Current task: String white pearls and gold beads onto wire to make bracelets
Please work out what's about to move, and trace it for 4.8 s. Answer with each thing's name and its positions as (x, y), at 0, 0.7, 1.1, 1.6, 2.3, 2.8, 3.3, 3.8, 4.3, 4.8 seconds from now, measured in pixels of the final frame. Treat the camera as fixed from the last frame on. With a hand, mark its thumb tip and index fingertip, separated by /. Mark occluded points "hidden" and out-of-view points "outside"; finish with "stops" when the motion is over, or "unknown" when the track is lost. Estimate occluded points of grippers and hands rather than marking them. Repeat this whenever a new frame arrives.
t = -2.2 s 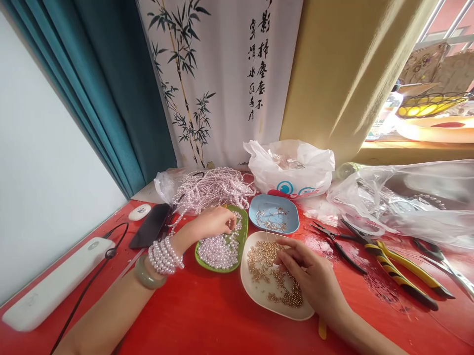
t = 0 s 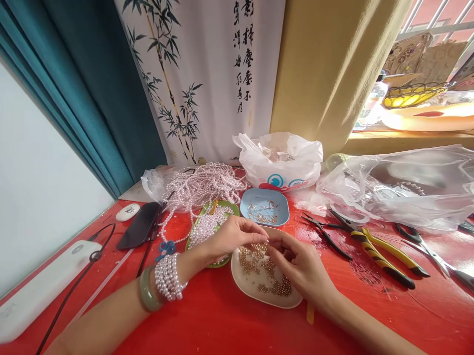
left hand: (269, 240)/(268, 240) (260, 239)/(263, 239) (244, 257)/(250, 266) (256, 248)/(261, 248) (267, 240)/(264, 238) (268, 243)/(264, 241) (268, 246)/(264, 241) (224, 223)/(228, 225) (233, 226)/(234, 226) (264, 236)/(262, 232)
right hand: (270, 247)/(264, 246) (273, 239)/(271, 245) (277, 237)/(273, 242) (275, 240)/(272, 247) (274, 252)/(273, 262) (273, 252)/(272, 262) (270, 248)/(265, 255) (271, 243)/(266, 249) (270, 242)/(267, 249) (270, 245)/(261, 249)

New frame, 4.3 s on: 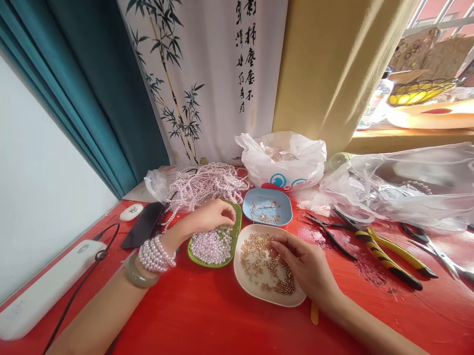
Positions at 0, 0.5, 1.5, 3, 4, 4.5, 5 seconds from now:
left hand: (236, 226)/(237, 226) (267, 235)/(265, 232) (268, 236)/(268, 237) (267, 239)/(266, 239) (270, 238)/(267, 236) (265, 232)/(266, 227) (223, 224)/(228, 226)
right hand: (273, 242)/(270, 249) (273, 245)/(264, 249) (270, 244)/(265, 238) (276, 241)/(275, 241) (275, 247)/(274, 254) (272, 243)/(271, 244) (280, 239)/(277, 243)

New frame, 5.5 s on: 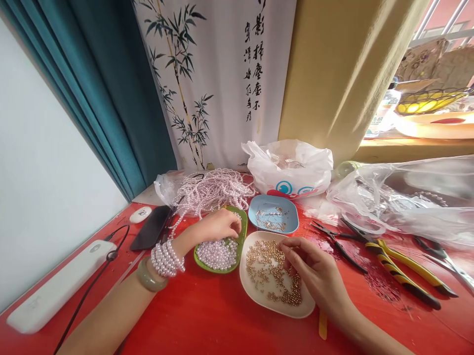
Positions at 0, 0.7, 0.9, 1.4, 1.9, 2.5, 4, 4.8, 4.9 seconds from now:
left hand: (236, 237)/(239, 236) (279, 245)/(276, 242) (276, 242)/(273, 239) (276, 241)/(273, 239) (276, 245)/(274, 242) (279, 248)/(274, 243) (280, 248)/(277, 248) (271, 233)/(272, 239) (274, 236)/(274, 242)
right hand: (284, 247)/(281, 250) (282, 249)/(276, 246) (282, 251)/(279, 257) (284, 252)/(281, 260) (282, 254)/(279, 259) (280, 254)/(279, 261) (277, 253)/(274, 255) (282, 253)/(274, 249) (281, 251)/(275, 251)

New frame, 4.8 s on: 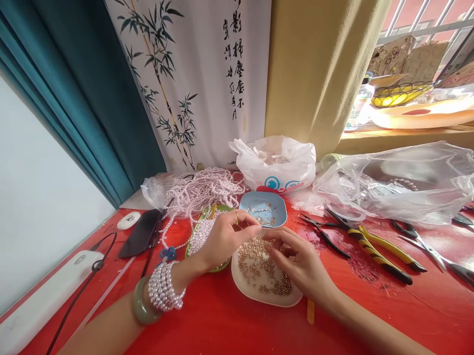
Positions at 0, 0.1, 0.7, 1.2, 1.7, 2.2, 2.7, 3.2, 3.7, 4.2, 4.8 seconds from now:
thin beading wire with threaded beads: (262, 233) (264, 235) (272, 231) (272, 233) (266, 235) (267, 237) (267, 237) (267, 237) (273, 235) (270, 236) (265, 239)
left hand: (258, 228)/(259, 233) (261, 230)/(261, 236) (268, 273)/(277, 277) (269, 264)/(273, 266) (263, 234)/(261, 232) (263, 234)/(261, 233) (264, 234)/(262, 234) (261, 234)/(261, 226) (223, 228)/(228, 229) (231, 231)/(232, 231) (261, 236)/(258, 233)
right hand: (270, 246)/(263, 243) (269, 244)/(263, 245) (277, 233)/(273, 234) (276, 235)/(271, 237) (273, 242)/(274, 250) (273, 247)/(277, 257) (272, 247)/(275, 257) (270, 241)/(269, 249) (275, 236)/(274, 242) (274, 238)/(271, 238) (274, 248)/(273, 256)

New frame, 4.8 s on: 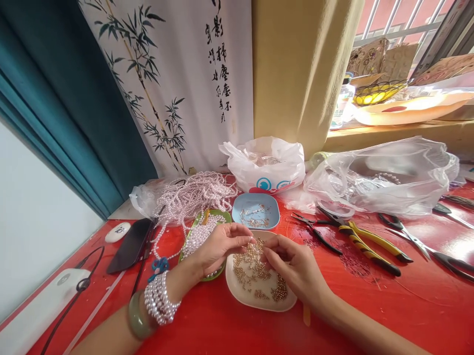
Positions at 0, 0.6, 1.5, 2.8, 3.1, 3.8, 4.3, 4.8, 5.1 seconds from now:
thin beading wire with threaded beads: (258, 242) (259, 243) (259, 246) (258, 231) (264, 231) (261, 240) (259, 246) stops
left hand: (254, 240)/(251, 236) (256, 241)/(252, 239) (257, 245)/(254, 241) (253, 237)/(257, 233) (266, 277)/(272, 275) (260, 246)/(259, 247) (257, 241)/(255, 240) stops
right hand: (267, 251)/(267, 259) (269, 254)/(266, 263) (266, 255)/(265, 264) (267, 237)/(264, 241) (270, 233)/(268, 239) (267, 242)/(265, 248) (266, 253)/(267, 264) stops

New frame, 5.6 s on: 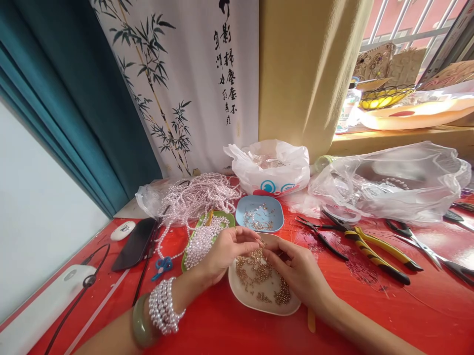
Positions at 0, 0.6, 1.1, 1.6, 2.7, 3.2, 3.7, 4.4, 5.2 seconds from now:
thin beading wire with threaded beads: (262, 247) (262, 246) (263, 245) (266, 242) (261, 247) (262, 244) (266, 241) (271, 243) hidden
left hand: (262, 246)/(259, 241) (261, 241)/(259, 242) (220, 231)/(222, 233) (228, 230)/(230, 231) (259, 246)/(257, 243) (259, 247)/(258, 240) (249, 257)/(251, 258) (254, 248)/(255, 253) (255, 236)/(253, 237)
right hand: (266, 250)/(263, 257) (267, 250)/(264, 256) (271, 247)/(267, 252) (271, 244)/(267, 246) (267, 254)/(270, 265) (265, 251)/(265, 258) (271, 245)/(268, 239) (277, 243)/(271, 248) (292, 237)/(279, 215)

